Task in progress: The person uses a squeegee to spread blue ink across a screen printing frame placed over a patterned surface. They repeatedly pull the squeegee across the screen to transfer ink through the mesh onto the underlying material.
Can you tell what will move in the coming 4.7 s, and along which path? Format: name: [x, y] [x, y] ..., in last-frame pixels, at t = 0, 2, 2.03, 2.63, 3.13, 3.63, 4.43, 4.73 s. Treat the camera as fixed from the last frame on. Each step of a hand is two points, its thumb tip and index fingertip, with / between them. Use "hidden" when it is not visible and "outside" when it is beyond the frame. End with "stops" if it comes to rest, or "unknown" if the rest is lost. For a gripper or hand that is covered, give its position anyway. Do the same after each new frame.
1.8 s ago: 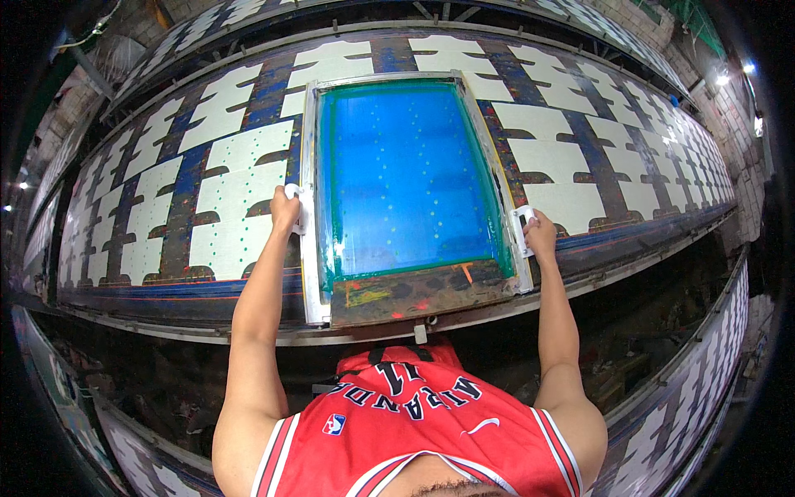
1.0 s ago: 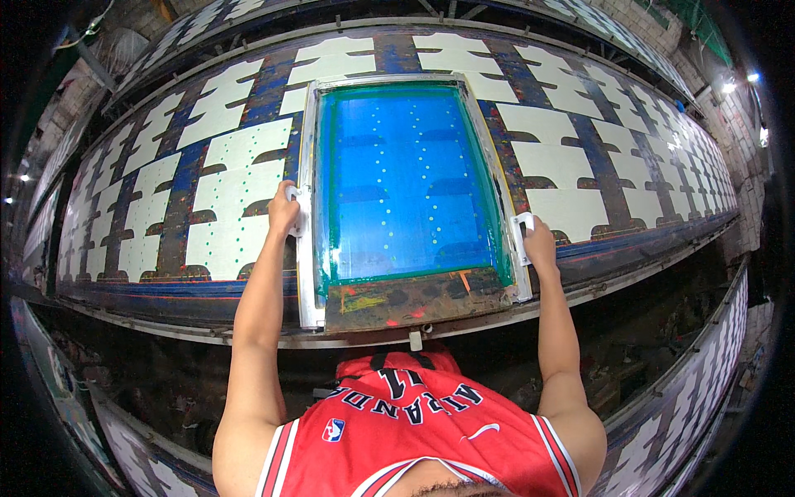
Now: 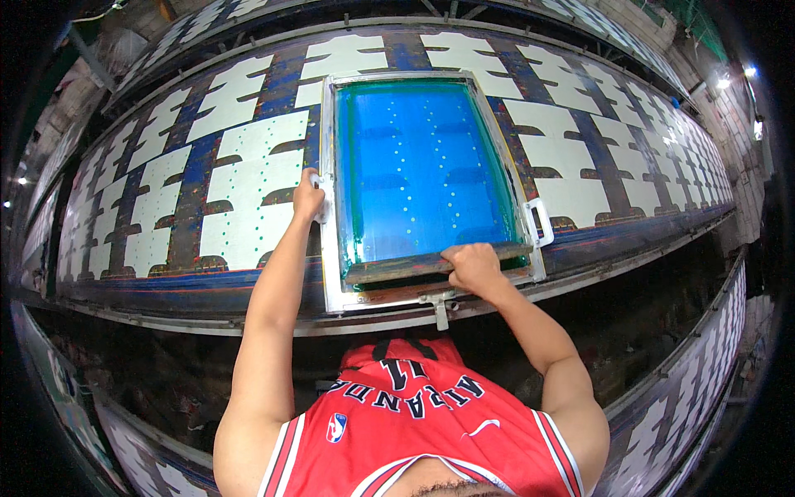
paint-stained wooden squeegee: [435, 263] [410, 86] [410, 86] [419, 123] [435, 239] [434, 285] [441, 286] [441, 286]
right hand: [455, 270]/[454, 263] [417, 87]/[420, 79] [417, 87]/[420, 79] [429, 119]/[429, 115] [450, 241]/[449, 232] [455, 297]/[451, 277] [543, 211]/[548, 200] [543, 214]/[539, 209]

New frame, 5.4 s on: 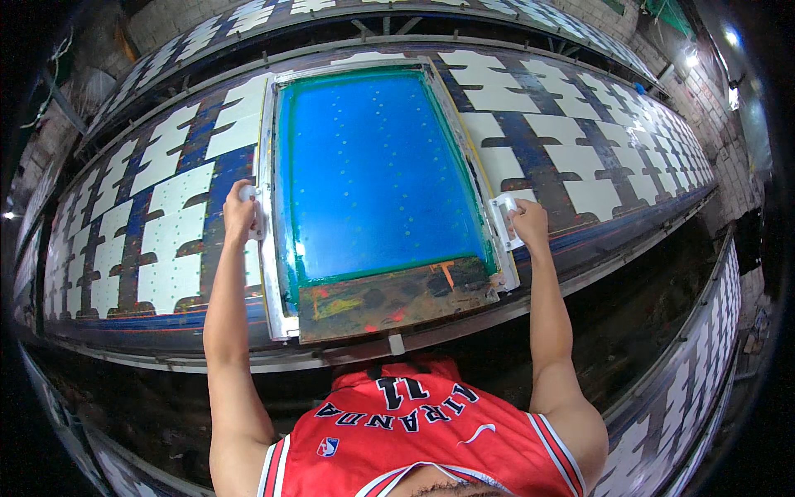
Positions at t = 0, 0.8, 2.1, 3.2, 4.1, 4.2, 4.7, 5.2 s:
aluminium screen printing frame with blue mesh: [375, 176] [468, 174] [480, 180] [473, 185] stops
paint-stained wooden squeegee: [397, 298] [488, 285] [495, 284] [494, 284] [500, 259] [499, 259] [504, 283] [492, 233]
left hand: [252, 203]/[251, 184] [352, 204]/[346, 184] [373, 207]/[369, 188] stops
right hand: [511, 211]/[509, 204] [565, 212]/[563, 207] [574, 214]/[570, 213] [544, 293]/[528, 276] [527, 258]/[521, 248] [526, 257]/[519, 248] [534, 279]/[526, 268] [514, 235]/[509, 225]

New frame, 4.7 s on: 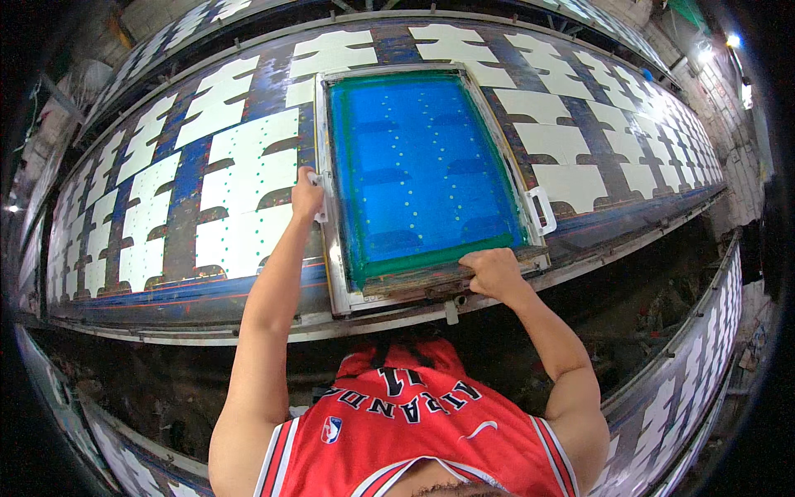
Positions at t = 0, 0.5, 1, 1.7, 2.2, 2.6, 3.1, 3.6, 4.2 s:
paint-stained wooden squeegee: [450, 276] [440, 219] [415, 121] [402, 90] [397, 75] [391, 91] [412, 190] [442, 272] [442, 259]
right hand: [473, 277]/[465, 263] [456, 224]/[451, 212] [427, 121]/[426, 117] [413, 91]/[414, 88] [403, 78]/[406, 71] [403, 88]/[400, 86] [429, 185]/[422, 180] [459, 280]/[458, 267] [464, 262]/[460, 250]

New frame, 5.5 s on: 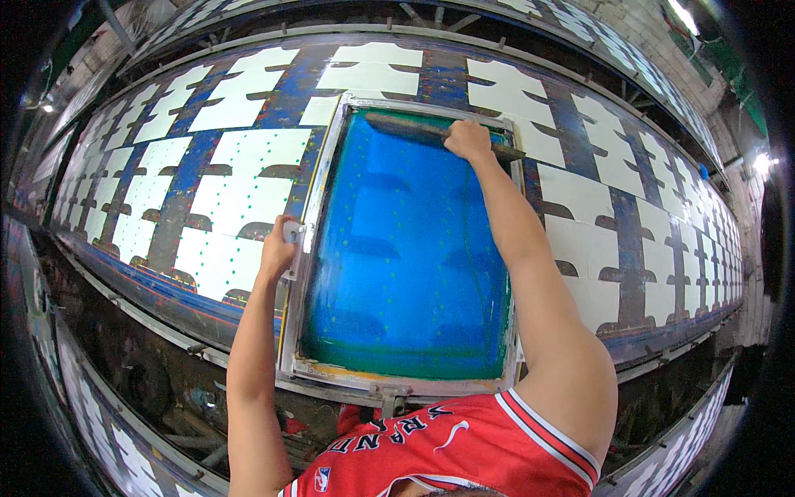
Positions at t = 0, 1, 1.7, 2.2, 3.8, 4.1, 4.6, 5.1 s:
aluminium screen printing frame with blue mesh: [415, 239] [420, 239] [421, 240] [419, 250] [545, 237] [524, 224] [519, 228] [522, 230]
paint-stained wooden squeegee: [445, 137] [415, 337] [408, 367] [408, 366] [526, 364] [508, 361] stops
left hand: [295, 244]/[292, 222] [292, 230]/[296, 208] [294, 229]/[298, 206] [294, 230]/[298, 206] [412, 235]/[416, 202] [410, 240]/[413, 205] stops
right hand: [451, 142]/[456, 138] [426, 359]/[428, 345] [420, 393]/[420, 371] [538, 321]/[548, 310] [612, 289]/[608, 290] [611, 234]/[612, 236] [586, 208]/[592, 196] [621, 237]/[623, 235]

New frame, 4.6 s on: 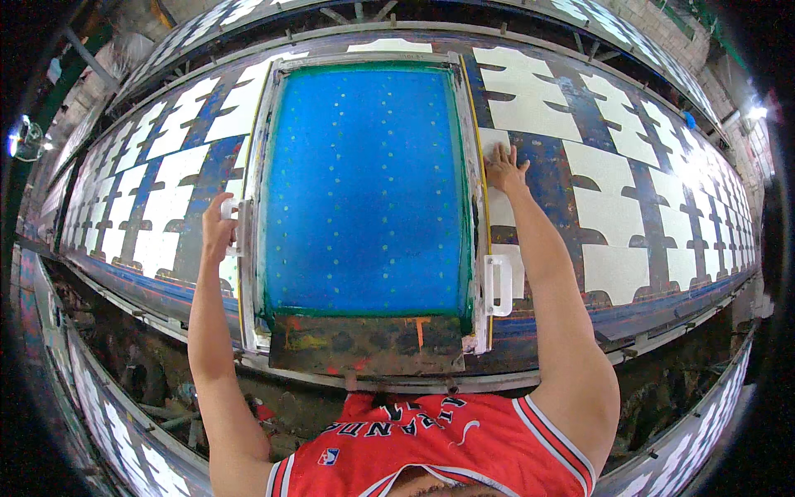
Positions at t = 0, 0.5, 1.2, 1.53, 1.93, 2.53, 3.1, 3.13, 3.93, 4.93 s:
aluminium screen printing frame with blue mesh: [365, 194] [369, 196] [374, 196] [407, 200] [435, 209] [442, 214] [444, 225] [444, 226] [453, 225] [451, 223]
paint-stained wooden squeegee: [368, 345] [370, 339] [379, 332] [410, 336] [435, 342] [440, 344] [438, 348] [438, 348] [448, 340] [444, 339]
left hand: [234, 223]/[232, 195] [239, 219]/[238, 192] [251, 203]/[252, 174] [278, 209]/[279, 180] [304, 220]/[304, 193] [311, 226]/[311, 199] [312, 234]/[311, 205] [313, 234]/[312, 206] [322, 227]/[323, 202] [329, 226]/[321, 204]
right hand: [485, 163]/[497, 148] [520, 187]/[533, 185] [522, 276]/[520, 277] [547, 281]/[549, 276] [562, 286]/[561, 282] [566, 288]/[565, 289] [565, 299]/[563, 303] [566, 300]/[563, 304] [572, 296]/[571, 296] [567, 297]/[572, 292]

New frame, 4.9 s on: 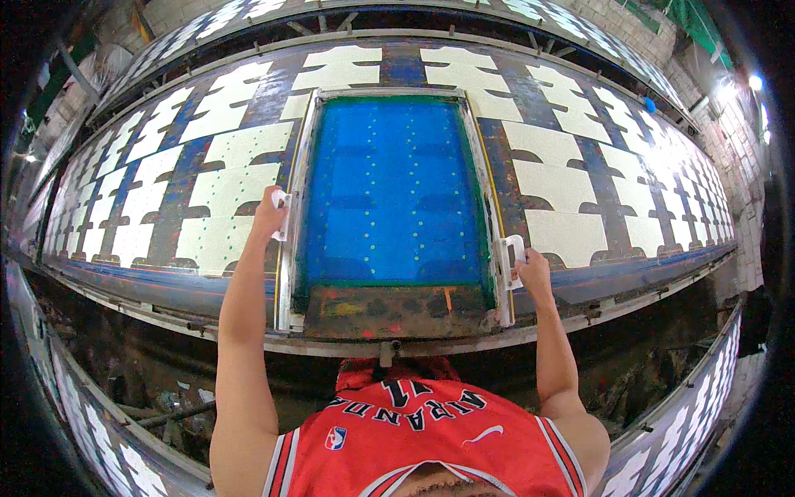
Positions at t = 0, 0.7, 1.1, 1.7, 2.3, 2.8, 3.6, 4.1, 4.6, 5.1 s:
paint-stained wooden squeegee: [397, 312] [402, 311] [405, 281] [404, 304] [403, 192] [400, 116] [401, 118] [402, 233] [399, 318] [398, 321]
right hand: [517, 262]/[522, 258] [419, 341]/[409, 319] [412, 292]/[415, 284] [416, 315]/[415, 305] [407, 197]/[407, 189] [400, 119]/[403, 112] [403, 119]/[406, 116] [408, 241]/[410, 233] [408, 336]/[404, 313] [490, 284]/[494, 258]

